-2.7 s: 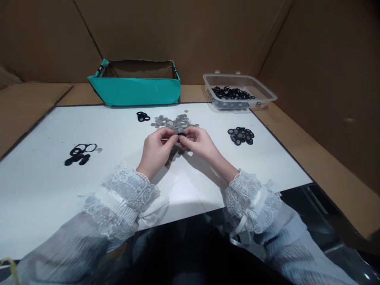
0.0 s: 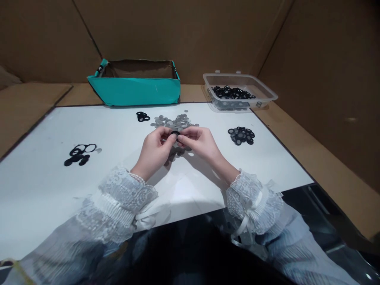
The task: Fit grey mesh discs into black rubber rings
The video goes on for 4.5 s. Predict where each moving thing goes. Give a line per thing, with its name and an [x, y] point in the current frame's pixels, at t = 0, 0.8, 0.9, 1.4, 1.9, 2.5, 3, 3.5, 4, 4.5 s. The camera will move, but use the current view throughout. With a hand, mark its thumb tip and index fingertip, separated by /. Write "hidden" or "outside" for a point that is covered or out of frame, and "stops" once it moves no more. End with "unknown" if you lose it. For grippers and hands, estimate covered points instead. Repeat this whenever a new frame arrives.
left hand: [177, 135]/[175, 138] [174, 137]/[174, 140] [174, 137]/[174, 142] [173, 136]/[173, 138] [171, 136]/[170, 138] [173, 135]/[172, 137] [177, 138]/[176, 141] [176, 138]/[174, 141] [180, 143]/[180, 144] [177, 139]/[176, 142]
right hand: [174, 137]/[178, 137] [174, 135]/[176, 137] [175, 135]/[177, 137] [174, 136]/[177, 136] [173, 138]/[176, 140] [174, 135]/[177, 134] [177, 136]/[172, 135] [176, 140]/[174, 133] [179, 142]/[174, 138] [180, 141]/[174, 136]

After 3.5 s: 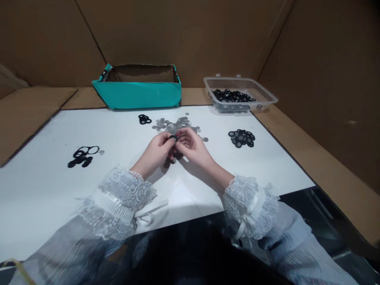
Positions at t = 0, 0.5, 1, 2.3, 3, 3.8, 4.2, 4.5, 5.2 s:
black rubber ring: hidden hidden hidden hidden [152, 119] [185, 134] [184, 135] [185, 136] [180, 138]
grey mesh disc: hidden hidden hidden hidden hidden hidden hidden [167, 136] [176, 140]
left hand: [177, 140]/[175, 144] [181, 145]/[181, 146] [178, 141]/[177, 145] [139, 120]/[143, 114] [153, 124]/[155, 123] [168, 136]/[169, 135] [166, 135]/[169, 136] [169, 136]/[170, 139] [178, 142]/[176, 133]
right hand: [177, 142]/[176, 136] [180, 144]/[175, 141] [181, 144]/[175, 138] [241, 129]/[238, 128] [214, 128]/[212, 129] [186, 132]/[189, 133] [185, 134]/[188, 135] [184, 137]/[187, 137] [179, 141]/[181, 145]

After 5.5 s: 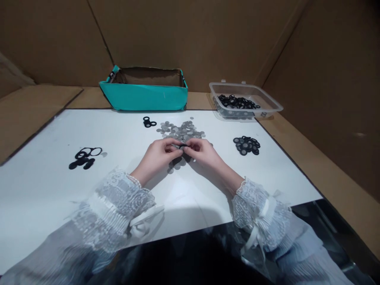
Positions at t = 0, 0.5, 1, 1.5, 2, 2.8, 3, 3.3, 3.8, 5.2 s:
left hand: [184, 150]/[184, 146] [180, 146]/[180, 150] [181, 146]/[183, 147] [178, 146]/[182, 146] [182, 146]/[181, 149] [179, 145]/[182, 143] [180, 145]/[181, 147] [178, 147]/[178, 149] [177, 144]/[179, 143] [175, 151]/[178, 140]

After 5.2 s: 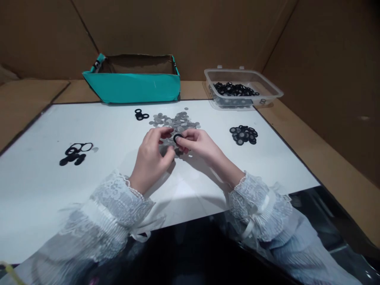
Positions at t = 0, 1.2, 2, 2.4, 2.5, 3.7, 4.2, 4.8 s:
black rubber ring: [178, 139] [172, 136] [172, 140] stops
grey mesh disc: [178, 139] [172, 136] [172, 141] stops
left hand: [171, 145]/[174, 133] [177, 141]/[172, 131] [172, 141]/[170, 145] [172, 138]/[171, 141] [172, 138]/[170, 142] [171, 141]/[169, 144] [173, 141]/[170, 145] [174, 141]/[173, 146]
right hand: [173, 139]/[180, 144] [174, 139]/[177, 144] [174, 139]/[176, 142] [168, 141]/[174, 141] [168, 142]/[173, 141] [170, 141]/[174, 139] stops

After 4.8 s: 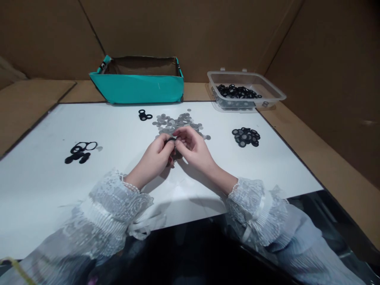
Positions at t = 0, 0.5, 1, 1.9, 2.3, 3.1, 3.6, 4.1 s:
black rubber ring: hidden hidden hidden hidden [139, 106] [187, 132] [177, 152] [180, 147]
left hand: [176, 142]/[174, 147] [179, 147]/[178, 151] [180, 145]/[178, 150] [139, 116]/[141, 115] [143, 112]/[142, 110] [169, 128]/[172, 128] [169, 128]/[170, 128] [168, 121]/[171, 125]
right hand: [177, 143]/[173, 139] [179, 150]/[174, 144] [179, 146]/[175, 143] [246, 130]/[242, 132] [229, 123]/[226, 124] [186, 133]/[187, 138] [179, 153]/[178, 157] [182, 147]/[180, 151]

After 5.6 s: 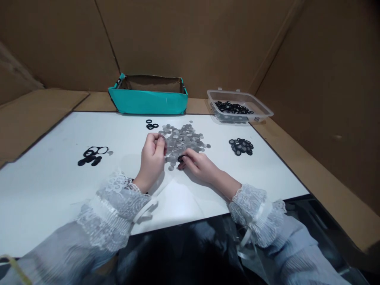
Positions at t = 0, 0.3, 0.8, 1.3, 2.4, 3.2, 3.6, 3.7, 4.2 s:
black rubber ring: [181, 158] [183, 153] [184, 150] [182, 155] stops
grey mesh disc: [161, 138] [165, 141] [180, 150] [181, 156] stops
left hand: [162, 137]/[163, 142] [166, 141]/[167, 144] [181, 150]/[180, 148] [182, 155]/[183, 158] [183, 155]/[182, 158] [181, 152]/[184, 152] [181, 154]/[179, 157] [179, 153]/[179, 154] [181, 154]/[182, 153]
right hand: [182, 158]/[181, 163] [186, 153]/[183, 157] [182, 151]/[184, 155] [183, 157]/[186, 163] [180, 159]/[183, 160] stops

